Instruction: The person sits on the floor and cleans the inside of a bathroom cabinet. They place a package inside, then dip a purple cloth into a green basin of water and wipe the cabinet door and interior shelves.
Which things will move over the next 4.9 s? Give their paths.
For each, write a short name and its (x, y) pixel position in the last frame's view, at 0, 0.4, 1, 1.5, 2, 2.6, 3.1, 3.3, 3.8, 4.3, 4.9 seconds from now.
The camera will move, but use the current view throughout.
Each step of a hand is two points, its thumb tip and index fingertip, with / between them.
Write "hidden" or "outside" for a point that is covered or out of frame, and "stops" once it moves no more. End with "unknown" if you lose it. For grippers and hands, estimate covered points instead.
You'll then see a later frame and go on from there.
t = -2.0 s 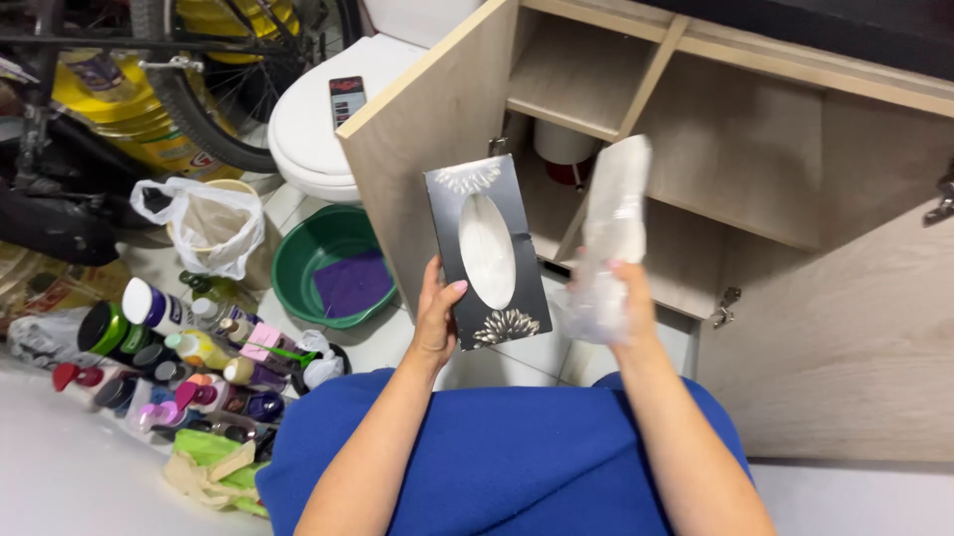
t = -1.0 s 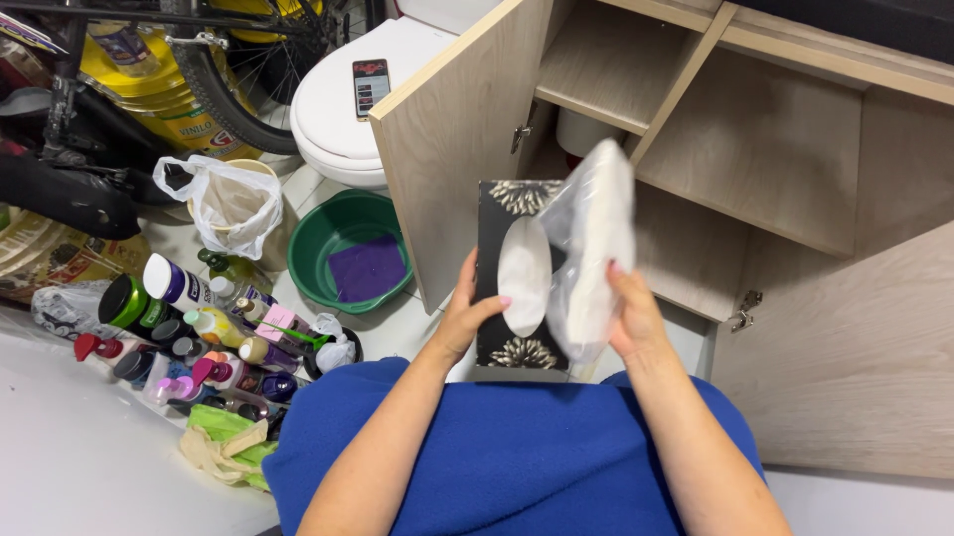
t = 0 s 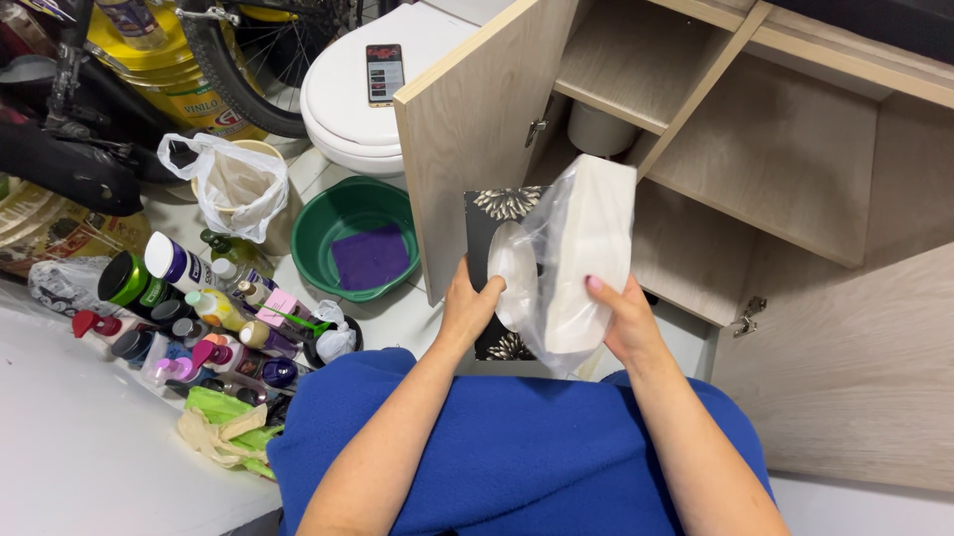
black tissue box: (504, 277) (515, 282) (514, 292) (547, 373) (515, 355) (534, 331) (685, 359) (676, 371) (665, 381) (659, 372) hidden
plastic-wrapped white tissue pack: (583, 262) (563, 276) (553, 288) (536, 310) (507, 313) (550, 299) (656, 325) (668, 326) (689, 354) (683, 350) (700, 340)
left hand: (498, 279)/(482, 252) (528, 283)/(494, 254) (543, 298)/(508, 266) (528, 325)/(513, 314) (533, 383)/(520, 350) (533, 383)/(523, 350) (590, 364)/(586, 340) (617, 357)/(613, 341) (616, 362)/(612, 344) (609, 364)/(604, 345) (605, 363)/(600, 348)
right hand: (592, 281)/(586, 251) (563, 291)/(583, 251) (554, 297)/(585, 247) (546, 324)/(558, 308) (515, 321)/(534, 315) (549, 303)/(573, 315) (669, 322)/(672, 332) (681, 331)/(675, 335) (696, 365)/(687, 368) (684, 369)/(662, 386) (704, 351)/(709, 364)

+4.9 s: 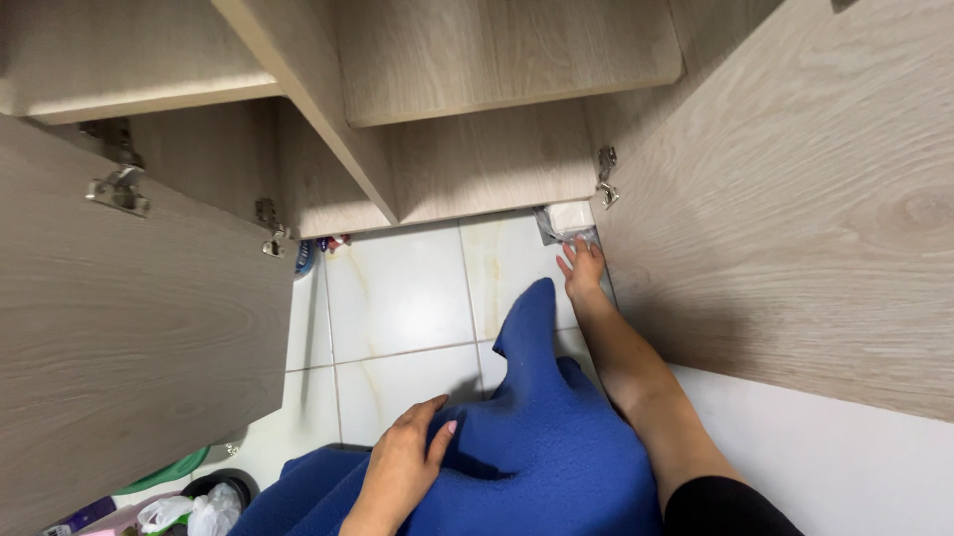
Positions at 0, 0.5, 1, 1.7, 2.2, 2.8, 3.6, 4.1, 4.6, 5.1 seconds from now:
small white bucket: (286, 78) (286, 78) (286, 78) (286, 78) (286, 78) (286, 78) (283, 106) (282, 111) (281, 155) (311, 275)
left hand: (452, 422)/(442, 395) (388, 440)/(382, 416) (231, 535)/(231, 505) outside outside outside (224, 487)/(212, 451) (247, 472)/(238, 441) (236, 471)/(232, 443) (208, 505)/(172, 473)
right hand: (577, 236)/(591, 238) (551, 243)/(545, 236) (349, 381)/(340, 367) outside outside outside (235, 129)/(229, 82) (205, 79)/(204, 60) (252, 237)/(259, 221) (295, 379)/(298, 363)

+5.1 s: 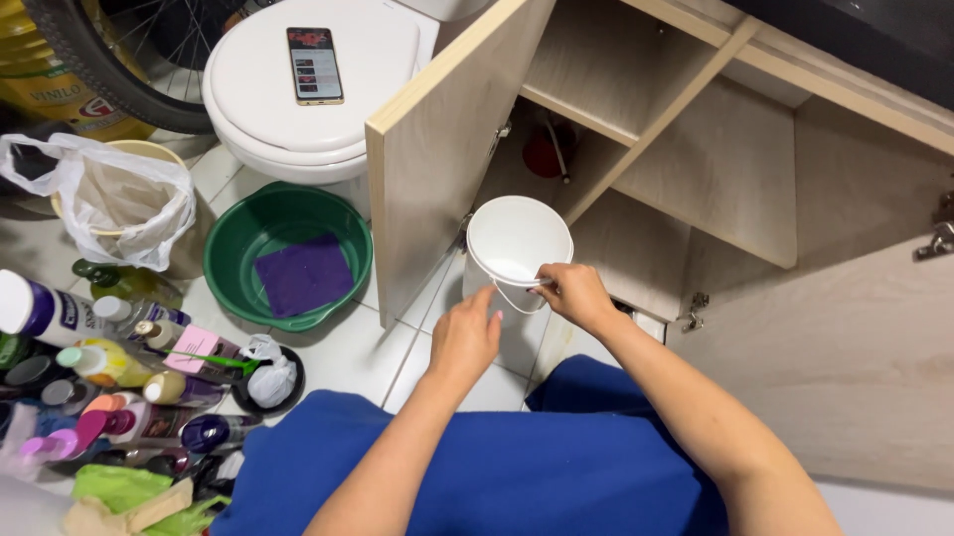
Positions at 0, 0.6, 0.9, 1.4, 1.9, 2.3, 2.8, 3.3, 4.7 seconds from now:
small white bucket: (517, 250) (520, 340) (477, 406) (436, 433) (372, 440) (263, 417) (39, 238) (13, 86) (158, 112)
left hand: (499, 311)/(493, 283) (491, 327)/(468, 298) (492, 398)/(471, 380) (425, 415)/(412, 397) (387, 426)/(367, 409) (310, 398)/(291, 390) (137, 269)/(111, 273) (104, 137)/(91, 146) (170, 147)/(177, 147)
right hand: (534, 289)/(539, 282) (527, 361)/(529, 347) (499, 382)/(492, 368) (450, 424)/(439, 408) (442, 468)/(410, 420) (439, 461)/(407, 421) (431, 438)/(414, 423) (415, 409)/(397, 398) (430, 379)/(423, 375)

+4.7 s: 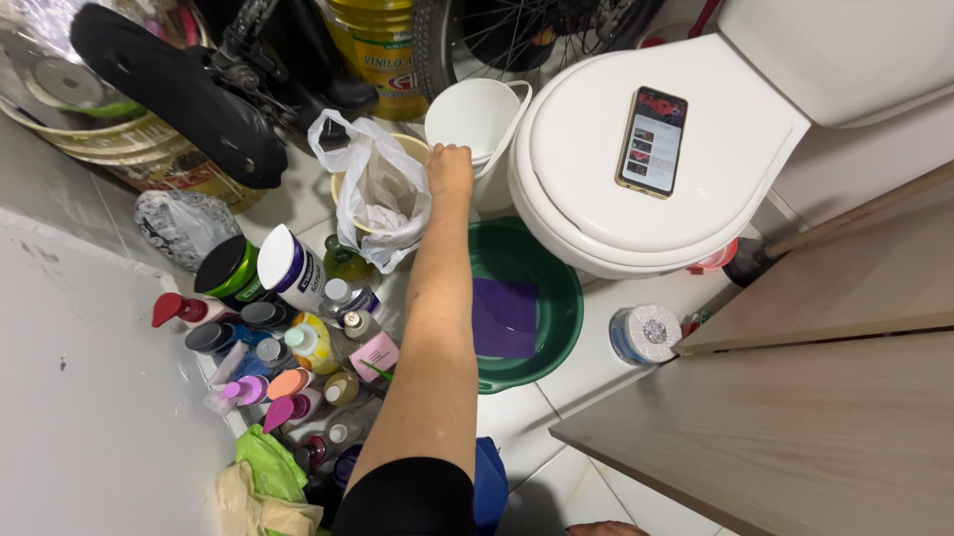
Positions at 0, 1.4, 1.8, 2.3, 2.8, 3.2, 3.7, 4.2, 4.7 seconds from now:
small white bucket: (473, 130) (481, 187) stops
left hand: (460, 158)/(463, 159) (526, 307)/(517, 273) (596, 399)/(588, 352) outside outside (656, 513)/(625, 433) (588, 452)/(551, 378) (488, 425)/(476, 377) (487, 413)/(489, 369)
right hand: (577, 534)/(569, 518) outside outside outside outside outside outside outside outside

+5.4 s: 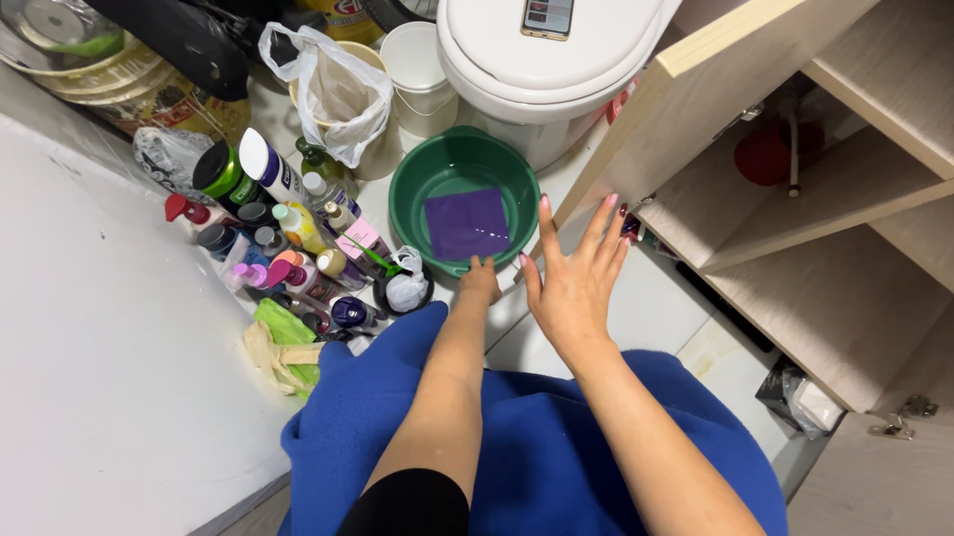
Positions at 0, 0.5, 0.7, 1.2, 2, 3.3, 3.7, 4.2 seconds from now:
green plastic basin: (464, 203) (487, 224) (496, 242) (521, 271) (590, 333) (636, 369) (654, 377) (690, 399)
light wood cabinet door: (686, 112) (803, 207) (832, 237) (854, 238) (855, 235) (845, 246) (839, 219) (849, 209)
left hand: (491, 292)/(487, 257) (507, 316)/(507, 279) (521, 336)/(518, 296) (560, 361)/(553, 319) (637, 434)/(624, 381) (553, 359)/(537, 331) (573, 393)/(551, 366) (627, 453)/(625, 455)
right hand: (522, 258)/(542, 201) (614, 334)/(678, 288) (680, 342)/(725, 302) (786, 313)/(808, 286) (859, 306)/(886, 286) (879, 301)/(894, 289) (872, 281)/(891, 269) (863, 287)/(890, 263)

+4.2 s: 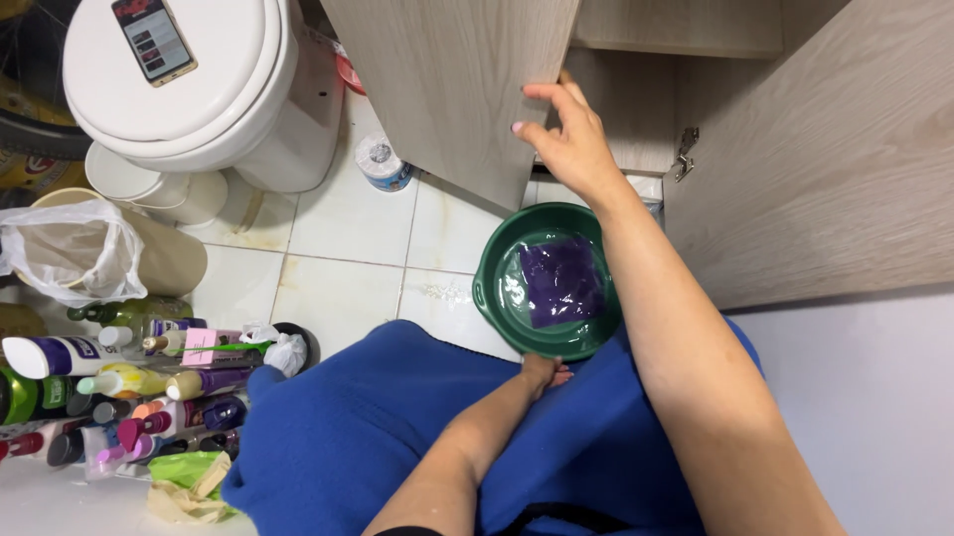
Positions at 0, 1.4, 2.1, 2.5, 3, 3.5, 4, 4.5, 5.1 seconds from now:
green plastic basin: (553, 283) (577, 275) stops
purple cloth: (562, 281) (562, 281) (562, 281) (562, 281) (562, 281) (582, 268) (574, 237) (577, 248) (611, 293)
light wood cabinet door: (455, 82) (280, 106) (234, 111) (274, 150) stops
left hand: (560, 354)/(562, 356) (367, 260)/(359, 254) (325, 256)/(283, 254) (439, 242)/(422, 246) (538, 387)/(530, 367) (565, 332)/(563, 335) (557, 294)/(557, 298) (545, 283)/(547, 275) (582, 263)/(582, 255)
right hand: (520, 131)/(526, 95) (379, 325)/(338, 304) (459, 307)/(446, 287) (532, 274)/(521, 251) (570, 274)/(560, 257) (582, 306)/(596, 273) (560, 300)/(588, 251) (586, 269)/(579, 260) (599, 270)/(594, 262)

